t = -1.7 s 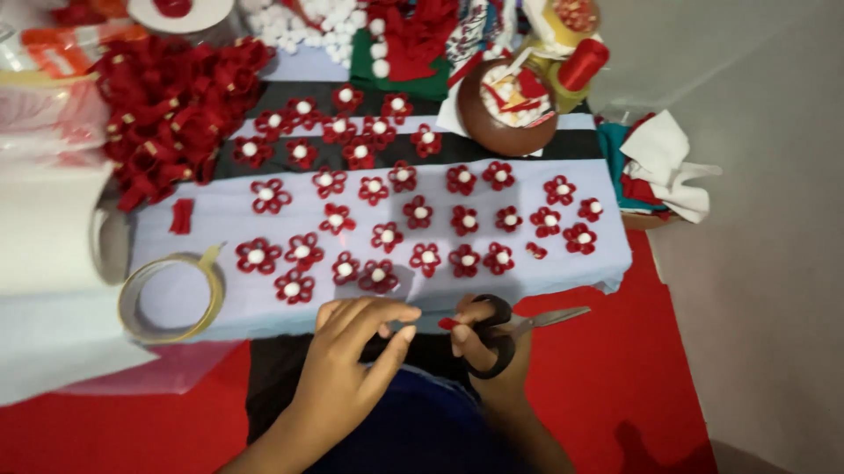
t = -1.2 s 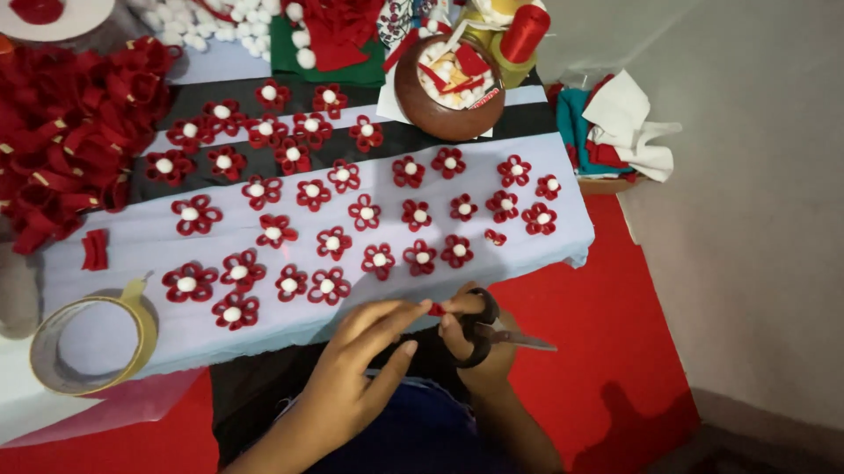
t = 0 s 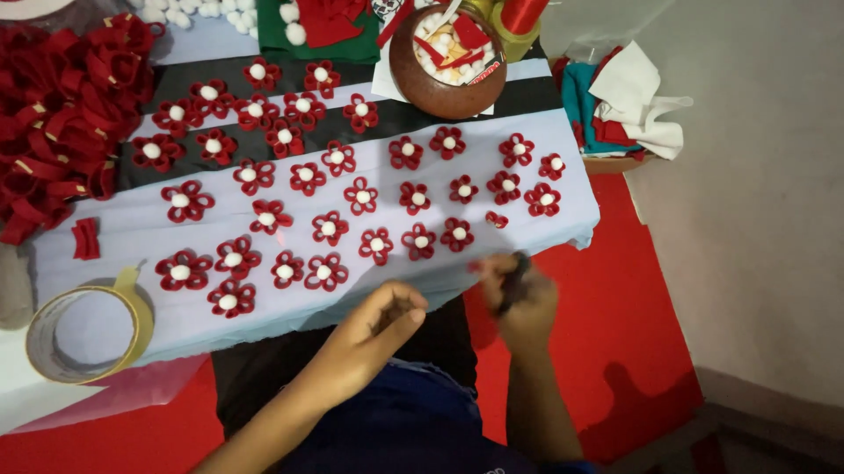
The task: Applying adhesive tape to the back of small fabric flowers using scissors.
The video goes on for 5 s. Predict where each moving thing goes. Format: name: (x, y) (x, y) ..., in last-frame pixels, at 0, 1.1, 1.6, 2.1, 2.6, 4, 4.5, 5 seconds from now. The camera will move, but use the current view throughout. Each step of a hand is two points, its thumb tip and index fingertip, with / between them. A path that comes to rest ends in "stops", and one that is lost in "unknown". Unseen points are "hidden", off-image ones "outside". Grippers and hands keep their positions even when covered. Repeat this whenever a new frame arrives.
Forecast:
black-handled scissors: (514, 276) (508, 237) (503, 234) (505, 232) (494, 231) (575, 235) stops
small red felt petal: (475, 267) (485, 233) (480, 229) (478, 225) (480, 229) hidden hidden hidden
left hand: (419, 314)/(426, 311) (410, 334)/(415, 337) (408, 330)/(415, 334) (406, 330)/(415, 335) (405, 330)/(411, 333) (472, 219)/(483, 217) (464, 221)/(476, 214) (462, 217)/(477, 213)
right hand: (485, 272)/(486, 273) (490, 242)/(490, 239) (486, 238)/(488, 246) (485, 237)/(494, 251) (488, 239)/(498, 252) (566, 240)/(530, 228) stops

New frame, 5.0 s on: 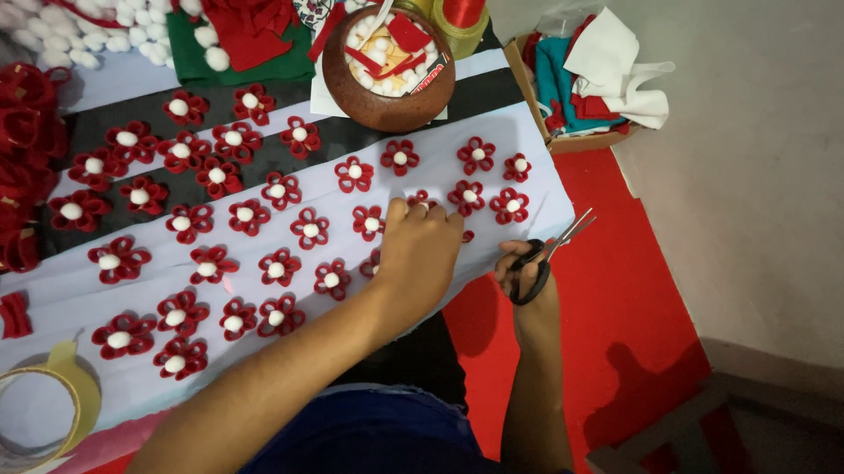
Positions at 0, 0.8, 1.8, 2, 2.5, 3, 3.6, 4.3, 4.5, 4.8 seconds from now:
black-handled scissors: (549, 252) (505, 248) (405, 347) (343, 397) (300, 433) outside (325, 467) (341, 402) (340, 390) (317, 413)
roll of yellow tape: (33, 411) (33, 411) (35, 411) (68, 398) (50, 460) outside outside outside outside outside
left hand: (429, 243)/(444, 237) (428, 239)/(447, 227) (79, 409)/outside (108, 403)/(58, 417) outside outside outside outside outside (35, 437)/(33, 442)
right hand: (533, 259)/(503, 245) (479, 258)/(479, 240) (405, 378)/(365, 367) (336, 430)/(312, 416) outside/(276, 448) outside outside (341, 461)/(346, 445) (340, 444)/(346, 430) outside/(326, 456)

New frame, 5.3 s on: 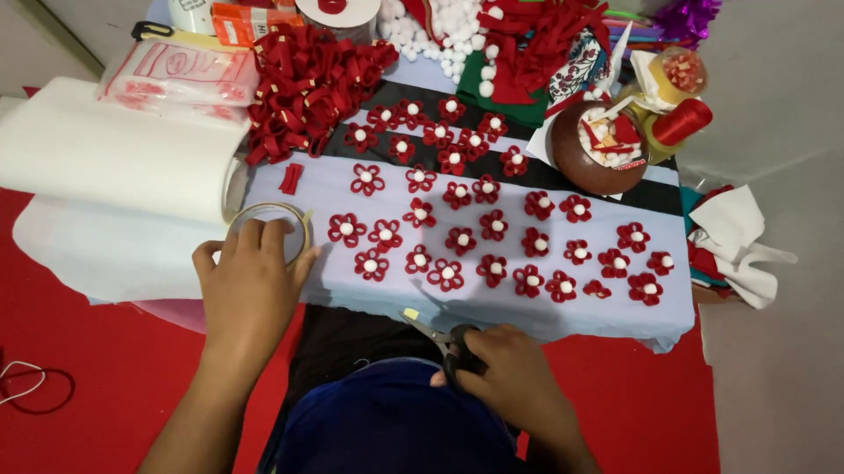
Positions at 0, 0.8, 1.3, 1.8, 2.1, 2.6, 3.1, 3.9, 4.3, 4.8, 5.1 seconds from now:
black-handled scissors: (446, 344) (470, 319) (474, 282) (478, 266) (519, 287) (533, 295) stops
small piece of yellow tape: (410, 313) (407, 280) (430, 285) (442, 270) (471, 279) (484, 287) (480, 289) stops
left hand: (321, 254)/(291, 238) (396, 284)/(395, 287) (420, 287)/(426, 283) (358, 220)/(362, 212) (266, 179)/(274, 176) (279, 175)/(278, 177) (269, 170)/(273, 170) (275, 160)/(273, 161) (264, 191)/(277, 194) (267, 179)/(274, 175) (265, 185)/(278, 180)
right hand: (432, 379)/(478, 365) (443, 347)/(443, 321) (438, 292)/(439, 285) (444, 277)/(446, 272) (471, 288)/(477, 282) (487, 297)/(492, 292) stops

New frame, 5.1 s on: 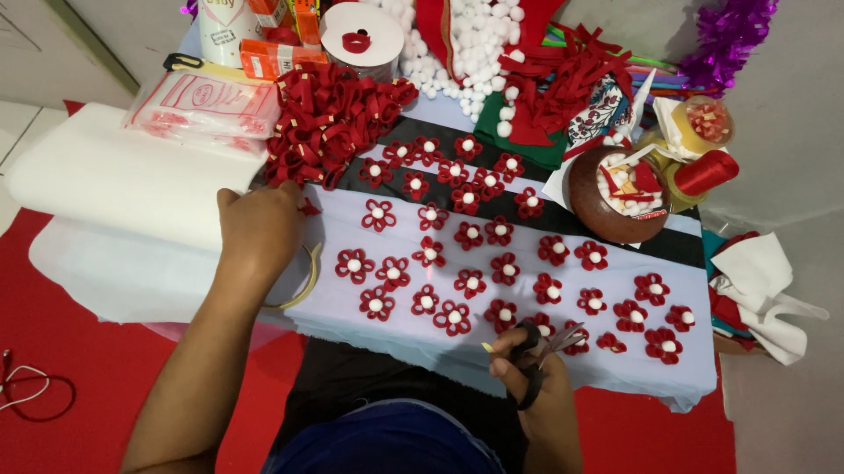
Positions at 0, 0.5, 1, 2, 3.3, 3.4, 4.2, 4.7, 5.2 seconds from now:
black-handled scissors: (541, 353) (538, 352) (541, 349) (604, 329) (596, 247) (597, 244) (596, 265) (582, 281) (575, 291)
small red felt strip: hidden hidden hidden (546, 282) (542, 244) (544, 237) (543, 261) (535, 270) (528, 277)
small piece of yellow tape: (487, 348) (485, 345) (488, 341) (566, 250) (549, 203) (552, 198) (550, 215) (544, 227) (535, 240)
left hand: (275, 218)/(289, 212) (275, 224)/(284, 212) (292, 194)/(282, 197) (522, 294)/(526, 281) (526, 248)/(526, 235) (527, 242)/(526, 230) (526, 266)/(522, 254) (523, 273)/(522, 261) (510, 275)/(511, 266)
right hand: (494, 359)/(494, 351) (493, 356)/(492, 350) (495, 355)/(495, 346) (535, 307)/(563, 260) (529, 246)/(554, 213) (532, 237)/(561, 205) (531, 260)/(555, 225) (517, 273)/(543, 233) (516, 275)/(537, 248)

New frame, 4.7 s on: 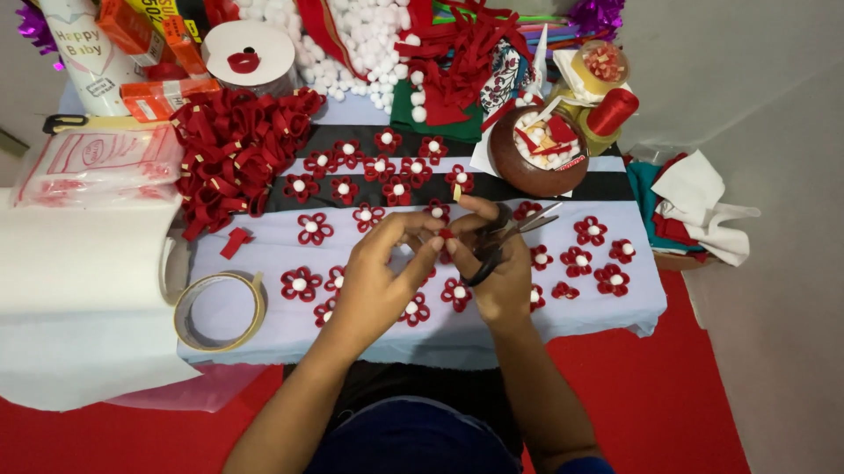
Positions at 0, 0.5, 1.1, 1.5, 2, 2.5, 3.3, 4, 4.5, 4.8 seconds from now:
black-handled scissors: (504, 234) (498, 245) (500, 238) (478, 252) (474, 252) (490, 275) (504, 270) (526, 333) (520, 356) (509, 354)
small red felt strip: (444, 234) (442, 240) (441, 260) (445, 261) (448, 261) (447, 263) (447, 273) (460, 304) (463, 323) (459, 325)
small piece of yellow tape: (458, 192) (451, 207) (450, 264) (447, 268) hidden hidden hidden hidden hidden hidden
left hand: (443, 241)/(440, 230) (433, 246)/(432, 237) (438, 264)/(431, 257) (439, 272)/(436, 262) (442, 277)/(439, 267) (438, 272)/(435, 267) (438, 279)/(438, 270) (436, 335)/(446, 288) (445, 361)/(457, 315) (448, 363)/(457, 318)
right hand: (444, 243)/(459, 198) (442, 244)/(456, 214) (457, 268)/(456, 259) (447, 277)/(449, 265) (446, 276)/(453, 263) (446, 265)/(455, 263) (449, 274)/(454, 265) (472, 311)/(480, 315) (471, 330)/(478, 331) (464, 331)/(475, 332)

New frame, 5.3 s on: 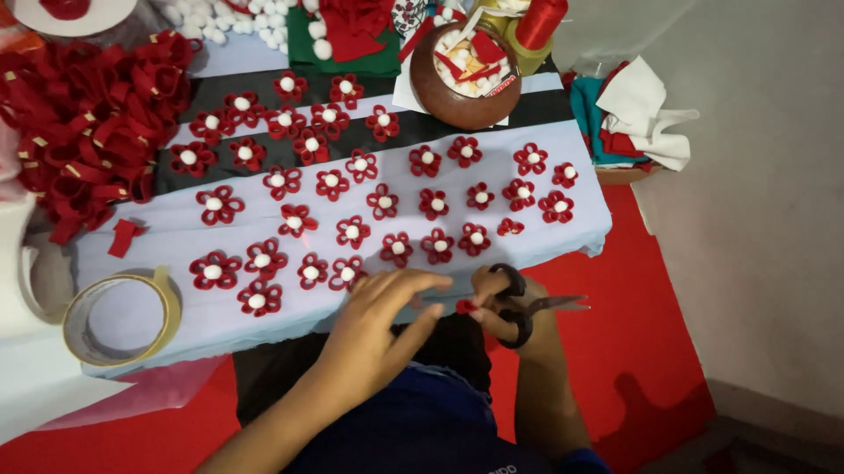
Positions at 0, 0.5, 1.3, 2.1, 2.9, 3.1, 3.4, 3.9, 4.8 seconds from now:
black-handled scissors: (525, 305) (534, 311) (536, 296) (531, 243) (553, 244) (546, 244) (593, 241) (442, 316) (396, 334)
small red felt strip: (464, 307) (471, 314) (483, 280) (517, 236) stops
left hand: (437, 312)/(446, 286) (465, 315)/(465, 298) (478, 296)/(474, 287) (474, 309)/(482, 307) (470, 316)/(478, 315) (453, 320)/(461, 317) (381, 327)/(388, 321) (95, 259)/(84, 247) (71, 253)/(74, 238)
right hand: (470, 306)/(476, 305) (474, 310)/(475, 302) (488, 288)/(491, 284) (525, 245)/(546, 264) (531, 244)/(535, 240) (524, 247)/(527, 238) (567, 240)/(557, 233) (464, 324)/(404, 344) (401, 356)/(359, 372)

